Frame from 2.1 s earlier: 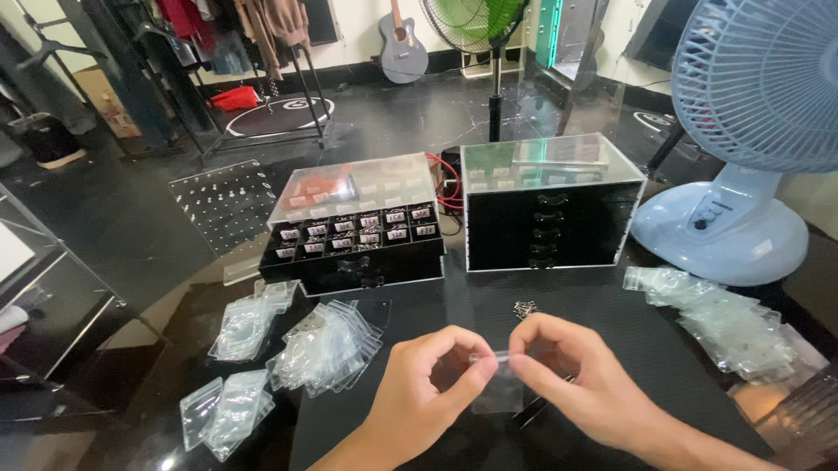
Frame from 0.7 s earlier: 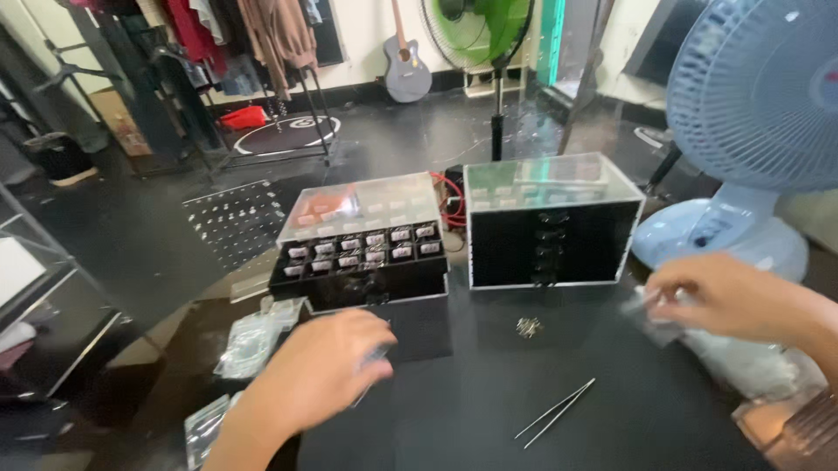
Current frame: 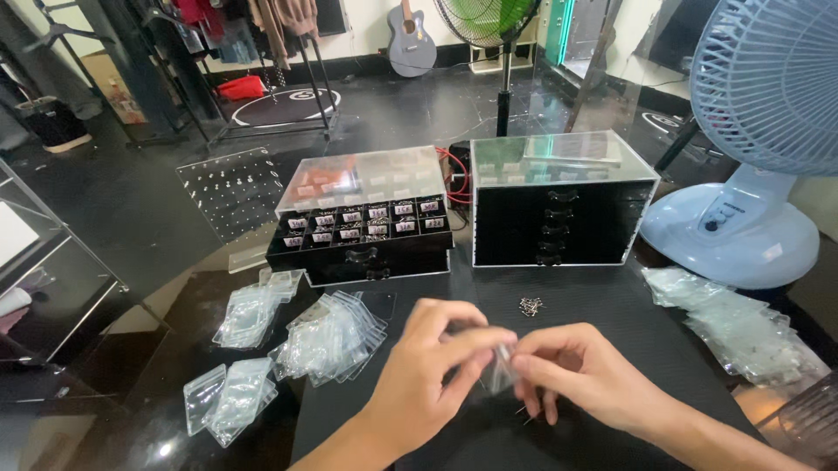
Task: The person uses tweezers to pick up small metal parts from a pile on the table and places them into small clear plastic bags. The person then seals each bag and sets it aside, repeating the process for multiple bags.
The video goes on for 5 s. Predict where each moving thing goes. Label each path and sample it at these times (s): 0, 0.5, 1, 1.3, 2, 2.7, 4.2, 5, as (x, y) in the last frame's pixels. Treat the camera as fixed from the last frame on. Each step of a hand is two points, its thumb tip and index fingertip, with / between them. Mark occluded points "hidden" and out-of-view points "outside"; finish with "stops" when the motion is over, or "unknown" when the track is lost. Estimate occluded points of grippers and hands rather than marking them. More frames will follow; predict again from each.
small clear zip bag: (498, 370) (493, 405) (490, 375) (499, 370) (469, 359) (467, 356) (454, 343) (498, 370)
metal tweezers: (528, 415) (528, 415) (528, 415) (528, 415) (553, 395) (527, 341) (563, 279) (557, 427)
left hand: (485, 350)/(509, 338) (479, 364)/(497, 379) (522, 398)/(501, 347) (517, 394)/(515, 337) (486, 365)/(486, 329) (486, 369)/(484, 322) (470, 362)/(467, 318) (509, 375)/(503, 348)
right hand: (510, 362)/(509, 384) (503, 391)/(508, 411) (511, 370)/(528, 384) (518, 373)/(518, 385) (564, 396)/(563, 384) (549, 342)/(546, 337) (590, 278)/(591, 279) (515, 361)/(515, 363)

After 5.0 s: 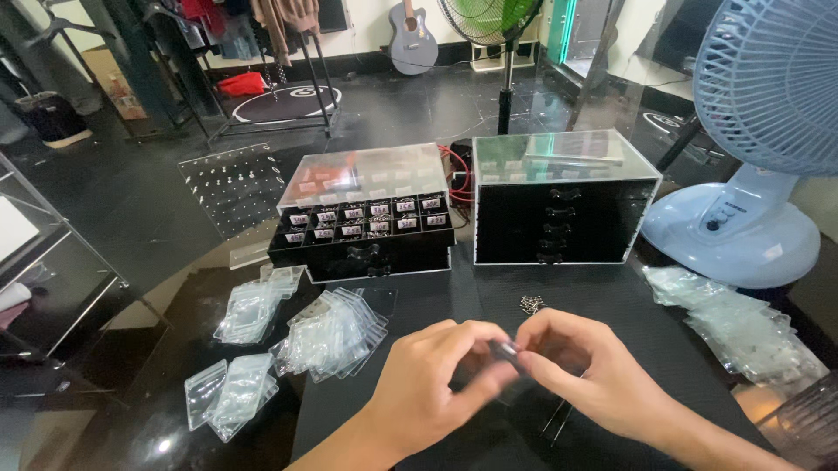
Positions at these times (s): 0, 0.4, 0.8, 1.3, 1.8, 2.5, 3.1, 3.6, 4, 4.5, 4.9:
small clear zip bag: (500, 366) (508, 387) (505, 374) (503, 379) (504, 373) (335, 330) hidden hidden hidden hidden hidden
small clear zip bag: hidden hidden hidden hidden hidden (660, 279) (664, 239) (536, 418) (493, 401) (504, 412) (505, 424)
left hand: (511, 371)/(505, 345) (510, 371)/(500, 376) (497, 357)/(488, 365) (498, 364)/(494, 368) (501, 349)/(498, 348) (334, 316)/(348, 310) (461, 349)/(475, 347) (512, 403)/(513, 386) (499, 381)/(503, 360) (502, 376)/(497, 381) (493, 380)/(491, 389)
right hand: (517, 358)/(517, 360) (522, 363)/(520, 369) (515, 353)/(517, 361) (517, 356)/(517, 366) (518, 344)/(522, 354) (654, 287)/(669, 276) (695, 222)/(694, 245) (508, 375)/(510, 395) (519, 363)/(515, 381) (509, 381)/(513, 400) (507, 397)/(521, 405)

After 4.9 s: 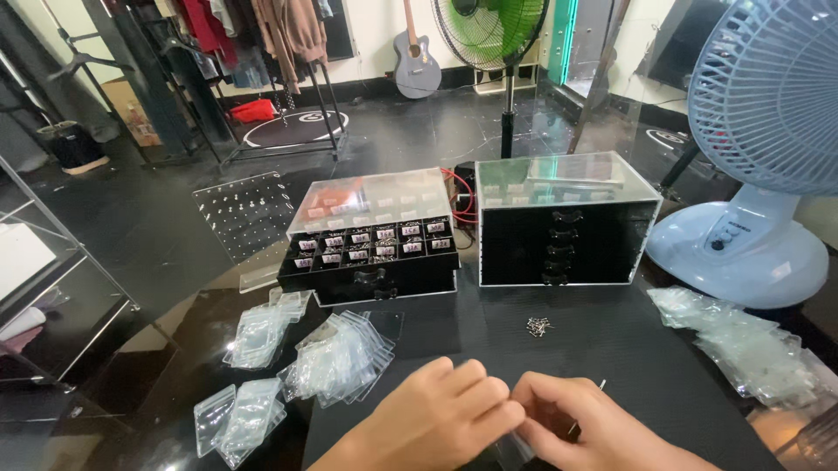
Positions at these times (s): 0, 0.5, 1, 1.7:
small clear zip bag: (513, 449) (505, 453) (515, 413) (472, 381)
left hand: (500, 403)/(498, 412) (504, 396)/(509, 415) (532, 426)/(522, 382) (492, 388)/(487, 352)
right hand: (515, 420)/(530, 429) (530, 423)/(507, 430) (509, 413)/(544, 405) (574, 413)/(587, 423)

